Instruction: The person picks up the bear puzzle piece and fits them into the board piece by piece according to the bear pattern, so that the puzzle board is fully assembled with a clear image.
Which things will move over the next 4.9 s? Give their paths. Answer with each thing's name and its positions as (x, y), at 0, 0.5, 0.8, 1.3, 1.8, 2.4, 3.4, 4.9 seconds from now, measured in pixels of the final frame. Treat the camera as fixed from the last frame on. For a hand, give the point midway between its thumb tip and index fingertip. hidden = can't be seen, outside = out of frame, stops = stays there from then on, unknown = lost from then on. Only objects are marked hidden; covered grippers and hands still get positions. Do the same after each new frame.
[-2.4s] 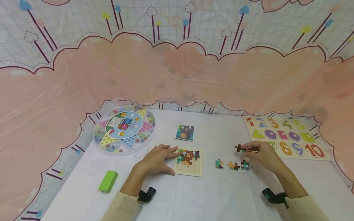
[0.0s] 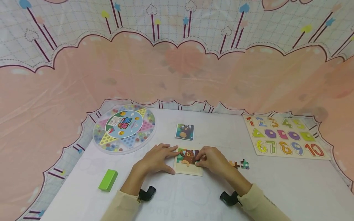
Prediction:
green and tan jigsaw piece: (219, 163) (219, 163) (219, 163) (219, 163) (219, 163) (219, 163) (218, 163) (183, 165)
right hand: (192, 163) (190, 163) (189, 162) (184, 159) (187, 157) (213, 162) (214, 165) (179, 166)

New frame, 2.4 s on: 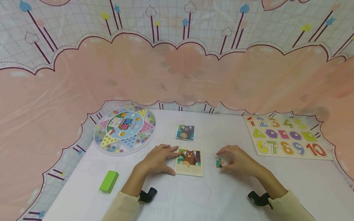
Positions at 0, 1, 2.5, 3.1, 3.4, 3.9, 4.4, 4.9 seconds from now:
green and tan jigsaw piece: (220, 163) (219, 164) (184, 165) (181, 166) stops
right hand: (214, 162) (215, 165) (180, 167) stops

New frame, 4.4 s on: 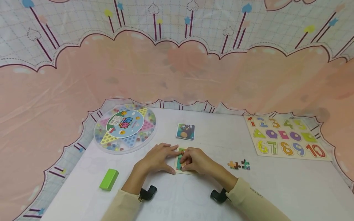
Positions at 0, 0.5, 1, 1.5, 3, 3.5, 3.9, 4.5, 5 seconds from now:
tan and brown jigsaw piece: (234, 165) (234, 165) (234, 165) (234, 165) (234, 165) (222, 152) (206, 157) (191, 165) (189, 167)
right hand: (177, 167) (177, 167) (188, 158) (222, 157) (228, 165) (218, 154) (202, 159) (187, 168) (184, 169)

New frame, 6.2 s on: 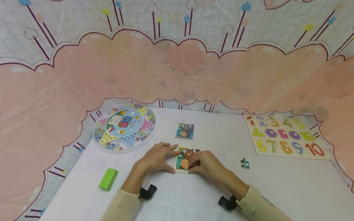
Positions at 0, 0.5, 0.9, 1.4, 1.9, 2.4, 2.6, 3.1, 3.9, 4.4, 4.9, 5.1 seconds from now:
teal jigsaw piece with brown tabs: (245, 163) (245, 163) (245, 163) (245, 163) (245, 163) (245, 163) (245, 163) (245, 164) (245, 162) (234, 157) (210, 163) (202, 166)
right hand: (184, 170) (185, 170) (198, 165) (225, 161) (240, 163) (238, 163) (238, 164) (238, 164) (238, 162) (229, 158) (205, 164) (197, 166)

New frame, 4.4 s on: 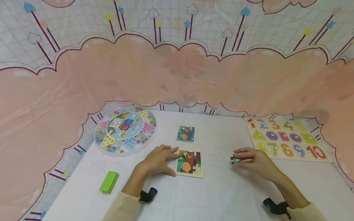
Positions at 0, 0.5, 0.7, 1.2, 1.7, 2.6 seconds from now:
teal jigsaw piece with brown tabs: (235, 160) (211, 166) (203, 168) (198, 169) stops
right hand: (230, 160) (206, 166) (198, 169) (192, 171) stops

